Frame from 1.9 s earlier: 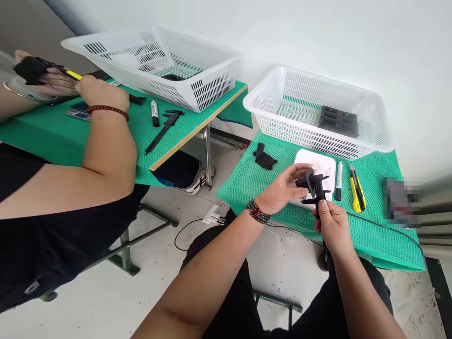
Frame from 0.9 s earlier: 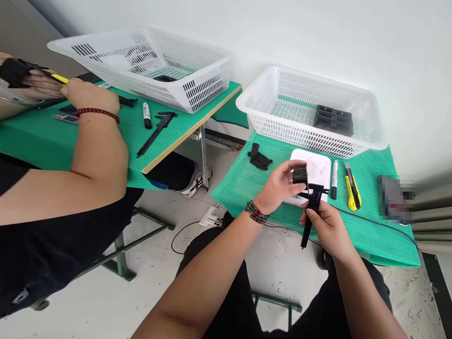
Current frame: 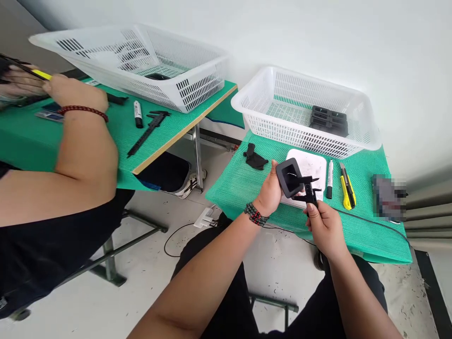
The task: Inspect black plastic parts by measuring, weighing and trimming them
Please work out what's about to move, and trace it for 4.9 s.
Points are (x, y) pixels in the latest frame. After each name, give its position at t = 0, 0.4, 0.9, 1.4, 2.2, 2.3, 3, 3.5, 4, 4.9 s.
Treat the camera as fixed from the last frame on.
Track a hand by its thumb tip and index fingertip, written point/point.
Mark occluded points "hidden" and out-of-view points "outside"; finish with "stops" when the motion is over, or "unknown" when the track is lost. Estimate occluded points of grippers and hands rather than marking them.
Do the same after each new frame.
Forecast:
black digital caliper: (311, 198) (303, 200) (306, 196) (287, 230) (285, 236) (284, 235) (295, 228) (291, 226) (290, 226) (287, 226)
black rectangular plastic housing: (290, 177) (285, 174) (279, 171) (290, 195) (288, 198) (288, 197) (299, 192) (299, 187) (297, 189) (294, 189)
left hand: (273, 157)/(295, 171) (272, 157)/(280, 180) (266, 151)/(276, 171) (297, 173)/(298, 194) (298, 176)/(306, 195) (298, 177)/(306, 195) (297, 180)/(303, 177) (298, 177)/(299, 171) (295, 175)/(301, 173) (294, 177)/(303, 171)
right hand: (307, 203)/(306, 217) (299, 206)/(298, 215) (301, 200)/(299, 212) (284, 226)/(280, 244) (284, 221)/(278, 247) (282, 228)/(276, 245) (301, 212)/(295, 246) (294, 220)/(289, 236) (294, 215)/(286, 242) (292, 213)/(282, 238)

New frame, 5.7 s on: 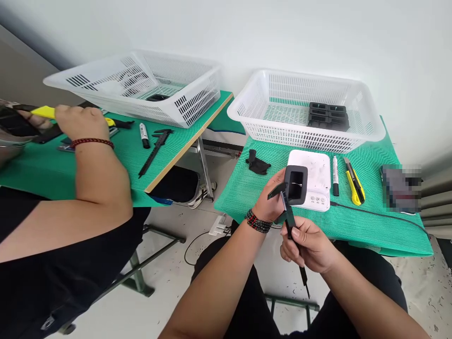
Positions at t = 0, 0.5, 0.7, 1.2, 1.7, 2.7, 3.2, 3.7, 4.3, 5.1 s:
black digital caliper: (292, 226) (313, 199) (310, 204) (310, 205) (310, 208) (310, 210) (309, 207) (307, 207) (309, 207) (303, 209)
black rectangular plastic housing: (295, 185) (278, 178) (283, 183) (288, 186) (289, 189) (297, 193) (293, 192) (284, 196) (284, 199) (287, 201)
left hand: (291, 170)/(293, 173) (275, 162)/(281, 163) (282, 165)/(288, 166) (287, 169)/(296, 172) (290, 171)/(298, 177) (293, 174)/(307, 180) (279, 175)/(293, 176) (287, 176)/(295, 179) (273, 188)/(277, 182) (267, 195)/(277, 189)
right hand: (292, 228)/(283, 234) (312, 206)/(305, 207) (310, 210)/(305, 213) (310, 211)/(303, 202) (311, 214)/(304, 208) (305, 217)/(305, 220) (308, 213)/(306, 222) (306, 209)/(317, 231) (305, 206)/(317, 225) (299, 211)/(312, 226)

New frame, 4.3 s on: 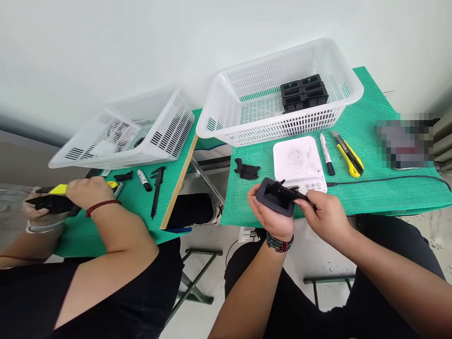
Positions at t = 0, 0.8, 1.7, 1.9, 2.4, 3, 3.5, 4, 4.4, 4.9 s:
black digital caliper: (301, 198) (297, 201) (296, 202) (286, 222) (281, 237) (284, 243) stops
black rectangular plastic housing: (275, 197) (274, 200) (267, 189) (263, 190) (269, 194) (275, 208) (272, 205) (274, 203) (278, 200) (275, 207)
left hand: (260, 191)/(264, 182) (251, 202)/(262, 192) (249, 172)/(264, 180) (250, 172)/(267, 177) (251, 165)/(269, 178) (265, 176)/(276, 189) (264, 175)/(273, 190) (271, 176)/(281, 189) (274, 174)/(285, 187) (273, 178)/(283, 197)
right hand: (297, 198)/(315, 213) (293, 204)/(310, 215) (290, 207)/(292, 213) (283, 226)/(283, 231) (279, 241)/(280, 252) (281, 233)/(282, 253) (276, 227)/(277, 255) (279, 224)/(280, 258) (280, 222)/(282, 257) (278, 226)/(280, 263)

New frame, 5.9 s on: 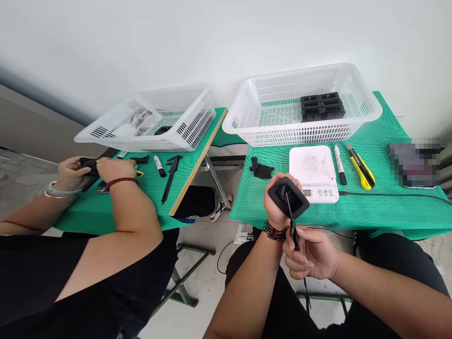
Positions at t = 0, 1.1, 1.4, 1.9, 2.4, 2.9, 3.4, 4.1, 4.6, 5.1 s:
left hand: (276, 171)/(286, 187) (270, 167)/(287, 185) (267, 167)/(290, 185) (269, 168)/(287, 182) (274, 171)/(292, 185) (273, 170)/(289, 185) stops
right hand: (296, 229)/(293, 248) (298, 223)/(295, 247) (298, 222)/(295, 246) (296, 219)/(296, 248) (297, 223)/(295, 238) (300, 219)/(296, 246) (294, 227)/(292, 251) (295, 229)/(292, 244) (296, 217)/(296, 245) (297, 224)/(295, 238)

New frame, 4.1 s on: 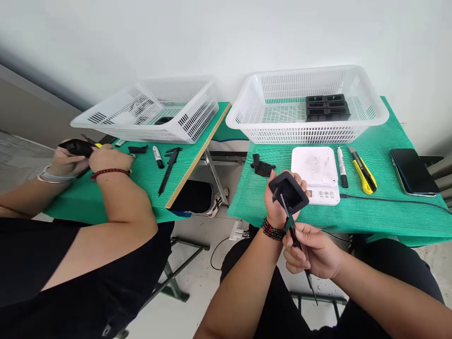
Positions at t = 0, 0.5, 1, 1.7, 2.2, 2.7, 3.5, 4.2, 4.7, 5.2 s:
black digital caliper: (292, 231) (297, 232) (298, 229) (300, 232) (297, 230) (301, 202) (303, 205) (315, 197) (310, 203) (311, 202)
black rectangular plastic housing: (288, 192) (289, 193) (288, 192) (289, 194) (278, 185) (271, 181) (276, 182) (271, 185) (284, 194) (285, 193)
left hand: (274, 167)/(289, 183) (274, 168)/(288, 185) (273, 168)/(288, 184) (275, 169)/(289, 183) (263, 163)/(277, 174) (254, 160)/(264, 168) (261, 161)/(271, 170) (274, 160)/(275, 169) (294, 169)/(285, 178) (292, 170)/(284, 182)
right hand: (296, 230)/(291, 245) (297, 217)/(295, 246) (298, 225)/(295, 239) (300, 216)/(299, 245) (299, 227)/(298, 250) (298, 213)/(294, 206) (306, 213)/(300, 213) (315, 203)/(317, 211) (313, 208)/(316, 217) (317, 209)/(312, 211)

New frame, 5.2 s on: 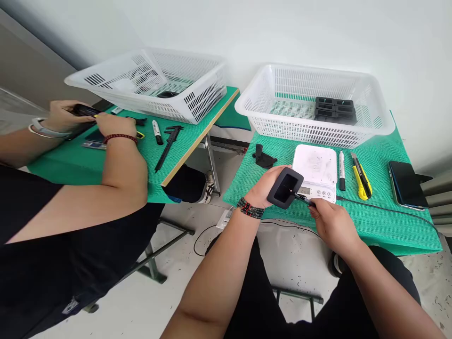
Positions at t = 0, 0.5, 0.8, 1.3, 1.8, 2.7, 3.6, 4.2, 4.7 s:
black digital caliper: (308, 201) (311, 197) (380, 170) (365, 172) (376, 179) stops
black rectangular plastic housing: (285, 187) (281, 186) (263, 174) (262, 179) (311, 192) (343, 199) (337, 191) (335, 197) (335, 211)
small black cloth scrap: (264, 158) (264, 158) (264, 158) (264, 158) (264, 158) (266, 160) (339, 183) (348, 186) (339, 197)
left hand: (295, 166)/(286, 176) (289, 164)/(287, 170) (267, 158)/(271, 165) (270, 167)/(270, 169) (294, 179)/(293, 177) (273, 164)/(270, 160) (345, 206)/(358, 175) (337, 226)/(352, 196) (328, 198)/(329, 160)
right hand: (313, 208)/(307, 209) (314, 204)/(309, 204) (368, 170)/(364, 174) (363, 175)/(364, 166) (311, 198)/(308, 170) (363, 174)/(334, 182) (352, 180)/(315, 177) (352, 166)/(334, 181) (347, 180)/(325, 198)

